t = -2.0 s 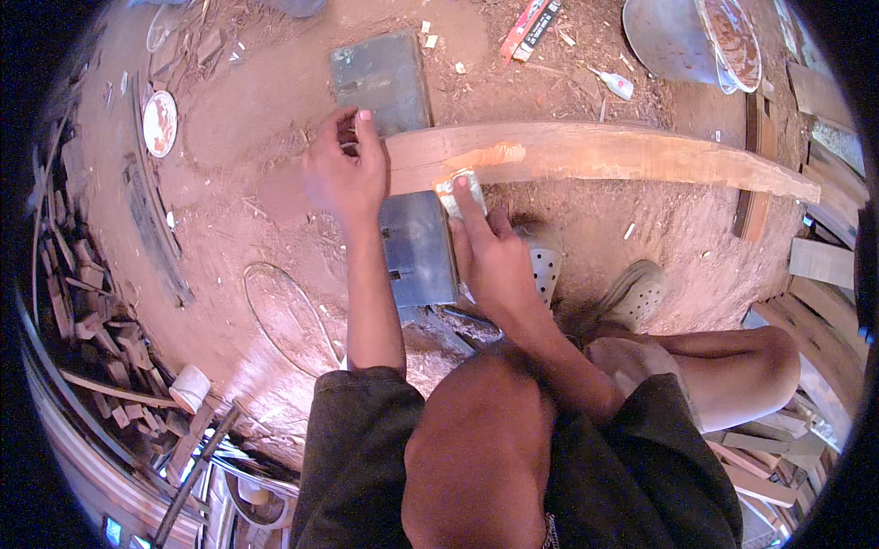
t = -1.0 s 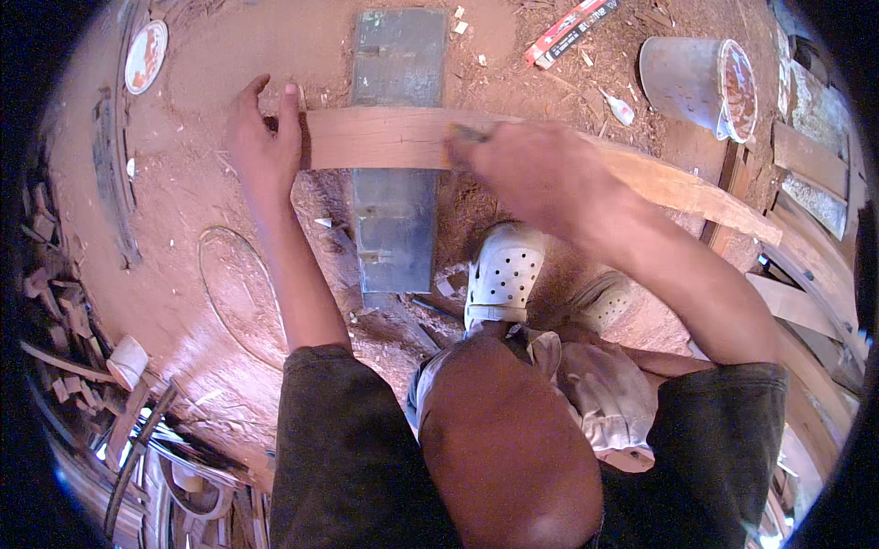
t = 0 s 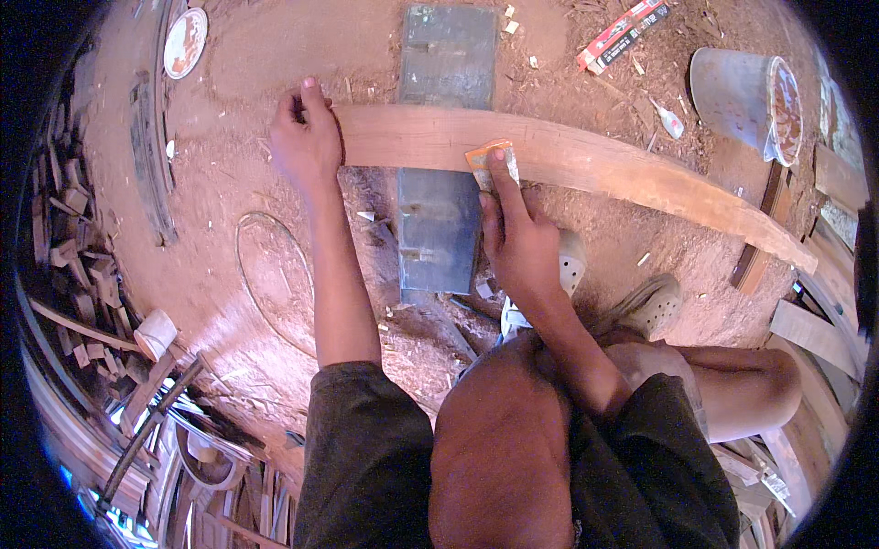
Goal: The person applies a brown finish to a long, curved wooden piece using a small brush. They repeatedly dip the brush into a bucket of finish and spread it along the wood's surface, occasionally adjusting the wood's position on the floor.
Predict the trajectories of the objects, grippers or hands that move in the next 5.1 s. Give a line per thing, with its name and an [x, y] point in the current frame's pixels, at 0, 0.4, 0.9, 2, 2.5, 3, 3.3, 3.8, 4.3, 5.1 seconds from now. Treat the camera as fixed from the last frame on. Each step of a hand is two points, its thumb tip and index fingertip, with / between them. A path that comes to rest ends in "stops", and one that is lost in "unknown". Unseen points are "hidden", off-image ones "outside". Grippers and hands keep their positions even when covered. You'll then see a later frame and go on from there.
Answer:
putty knife with wooden handle: [501, 195] [484, 192] [459, 195] [417, 151] [612, 184] [524, 216] [516, 221] [474, 219] [640, 204] [702, 331]
left hand: [311, 80]/[314, 98] [312, 81]/[314, 95] [308, 84]/[306, 97] [316, 83]/[308, 93] [316, 80]/[309, 92] [313, 83]/[309, 94] [311, 86]/[309, 97] [312, 85]/[310, 99] [311, 79]/[307, 92] [276, 128]/[271, 132]
right hand: [486, 207]/[495, 155] [471, 207]/[475, 157] [450, 211]/[449, 158] [434, 187]/[417, 158] [615, 195]/[600, 165] [513, 223]/[532, 173] [504, 225]/[521, 176] [480, 240]/[473, 187] [641, 204]/[631, 179] [723, 294]/[715, 256]

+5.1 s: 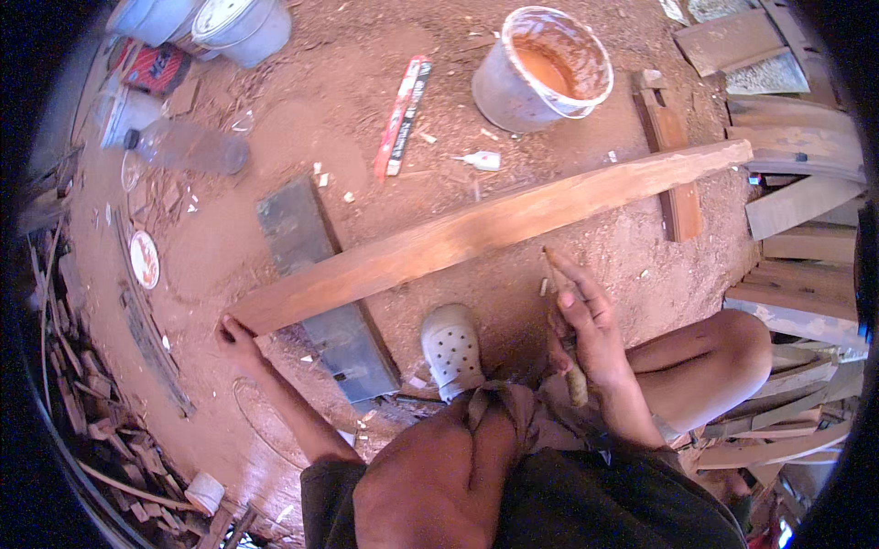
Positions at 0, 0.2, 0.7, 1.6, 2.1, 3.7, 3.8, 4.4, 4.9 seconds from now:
long curved wooden plank: [481, 228] [489, 225] [450, 260] [508, 232] [435, 261] [460, 246] [464, 241] [479, 237] [419, 267]
putty knife with wooden handle: [567, 336] [573, 332] [539, 316] [453, 211] [413, 188] [378, 321] [380, 321] [441, 338] [348, 335]
left hand: [225, 316]/[226, 318] [225, 318]/[225, 319] [259, 323]/[256, 323] [247, 322]/[250, 329] [250, 314]/[252, 324] [297, 344]/[268, 308] [296, 344]/[269, 309] [305, 335]/[276, 300] [318, 338]/[285, 296]
right hand: [561, 292]/[551, 257] [569, 286]/[556, 253] [532, 280]/[528, 250] [464, 141]/[423, 154] [424, 124]/[394, 156] [412, 270]/[369, 293] [413, 269]/[370, 289] [443, 308]/[421, 312] [347, 339]/[343, 305]

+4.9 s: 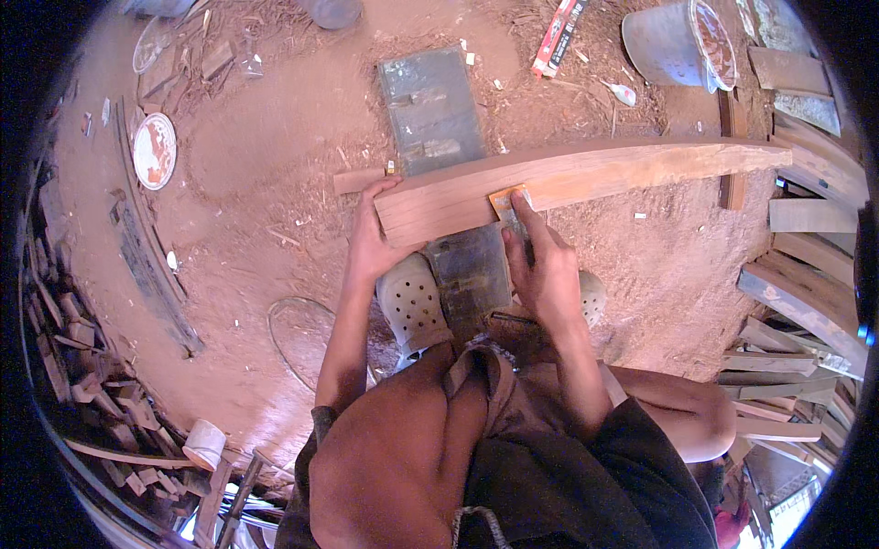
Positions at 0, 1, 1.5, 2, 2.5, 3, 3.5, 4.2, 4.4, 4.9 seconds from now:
putty knife with wooden handle: [519, 231] [477, 242] [454, 238] [433, 241] [430, 221] [601, 177] [470, 260] [499, 216] [504, 210] [521, 204]
right hand: [513, 235]/[520, 193] [468, 246]/[480, 204] [442, 244]/[455, 201] [428, 258]/[435, 216] [449, 240]/[441, 224] [594, 182]/[588, 166] [470, 270]/[476, 227] [492, 229]/[500, 191] [499, 223]/[506, 183] [515, 213]/[525, 177]

